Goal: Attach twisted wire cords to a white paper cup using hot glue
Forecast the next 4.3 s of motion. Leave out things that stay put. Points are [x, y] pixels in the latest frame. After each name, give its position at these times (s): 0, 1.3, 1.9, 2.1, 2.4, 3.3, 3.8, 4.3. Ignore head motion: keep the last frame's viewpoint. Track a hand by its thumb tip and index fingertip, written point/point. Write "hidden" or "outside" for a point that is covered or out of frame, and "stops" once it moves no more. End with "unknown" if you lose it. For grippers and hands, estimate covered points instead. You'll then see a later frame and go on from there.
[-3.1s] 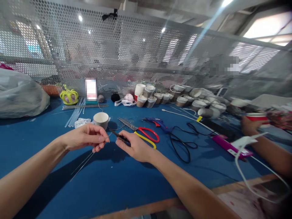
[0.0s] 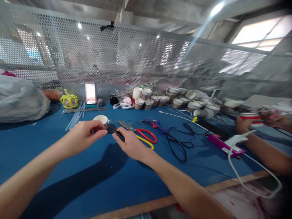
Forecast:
thin metal wire strands: [105, 130] [105, 132] [92, 148] [110, 154] [108, 146] [94, 151] [106, 142] [107, 142]
left hand: [106, 130]/[106, 135] [109, 133]/[103, 138] [106, 135]/[109, 141] [111, 137]/[104, 141] [108, 133]/[106, 138] [108, 137]/[104, 143] [109, 134]/[103, 140] [110, 135]/[103, 140]
right hand: [113, 134]/[117, 138] [112, 139]/[115, 140] [114, 140]/[116, 141] [114, 141]/[117, 141] [114, 138]/[116, 140] [115, 139]/[117, 140] [114, 138]/[116, 140] [113, 140]/[115, 141]

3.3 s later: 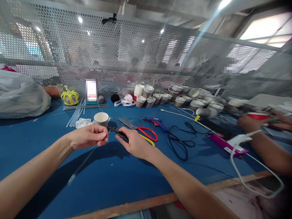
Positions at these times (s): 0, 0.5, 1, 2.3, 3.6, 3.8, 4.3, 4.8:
thin metal wire strands: [94, 149] [107, 140] [107, 139] [105, 140] [103, 133] [107, 136] [106, 132] [105, 134]

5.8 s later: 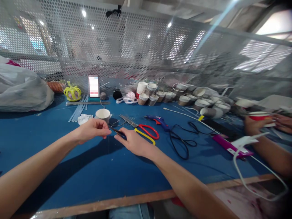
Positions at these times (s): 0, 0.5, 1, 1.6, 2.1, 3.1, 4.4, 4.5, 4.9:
thin metal wire strands: [109, 130] [106, 135] [108, 131] [110, 125] [110, 128] [110, 127] [112, 126] stops

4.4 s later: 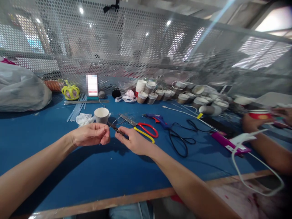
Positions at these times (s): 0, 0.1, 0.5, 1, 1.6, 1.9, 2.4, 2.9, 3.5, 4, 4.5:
thin metal wire strands: [110, 125] [111, 125] [111, 124] [113, 121] [114, 120] [113, 120] [113, 121] [114, 122] [113, 122] [114, 121] [114, 120]
left hand: [106, 129]/[105, 137] [110, 131]/[104, 136] [108, 128]/[107, 134] [110, 128]/[106, 133] [109, 130]/[104, 133] [110, 130]/[104, 132] [108, 130]/[105, 135] [107, 129]/[107, 132] [107, 126]/[105, 132] stops

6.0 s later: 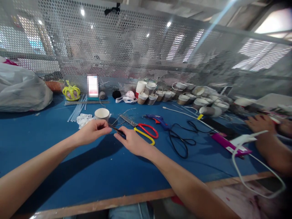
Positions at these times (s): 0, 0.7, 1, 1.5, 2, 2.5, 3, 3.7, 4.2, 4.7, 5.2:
black pliers: [120, 132] [121, 131] [120, 131] [122, 130] [120, 133] [121, 131] [118, 140] [124, 125] [123, 129] stops
thin metal wire strands: [115, 121] [115, 121] [115, 120] [115, 120] [116, 120] [114, 120] [115, 128] [106, 121] [107, 124] [101, 132] [96, 137]
left hand: [111, 128]/[105, 133] [110, 128]/[108, 131] [110, 129]/[107, 132] [109, 126]/[108, 130] [112, 132]/[106, 137] [109, 128]/[108, 128] [109, 137]/[122, 127] [107, 121]/[108, 124] [110, 124]/[111, 127] [110, 124]/[112, 129] [111, 123]/[111, 130]
right hand: [115, 134]/[117, 136] [116, 131]/[119, 136] [115, 132]/[118, 137] [116, 130]/[119, 135] [115, 133]/[118, 138] [115, 132]/[118, 138] [117, 141]/[115, 155] [120, 129]/[116, 129] [118, 131]/[120, 130] [117, 131]/[118, 133] [118, 132]/[117, 132]

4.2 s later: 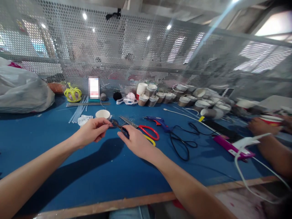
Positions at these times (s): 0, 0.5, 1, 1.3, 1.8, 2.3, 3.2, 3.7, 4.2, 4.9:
thin metal wire strands: [107, 126] [101, 134] [97, 138] [104, 128] [105, 129] [99, 126] [104, 128] [104, 131] [100, 132] [97, 137]
right hand: [118, 132]/[120, 132] [118, 132]/[118, 135] [118, 134]/[118, 133] [118, 133]/[118, 131] [118, 134]/[119, 132] [116, 135]/[117, 137] [117, 134]/[118, 135] [118, 136]/[118, 131] [118, 132]/[117, 135] [117, 134]/[117, 135]

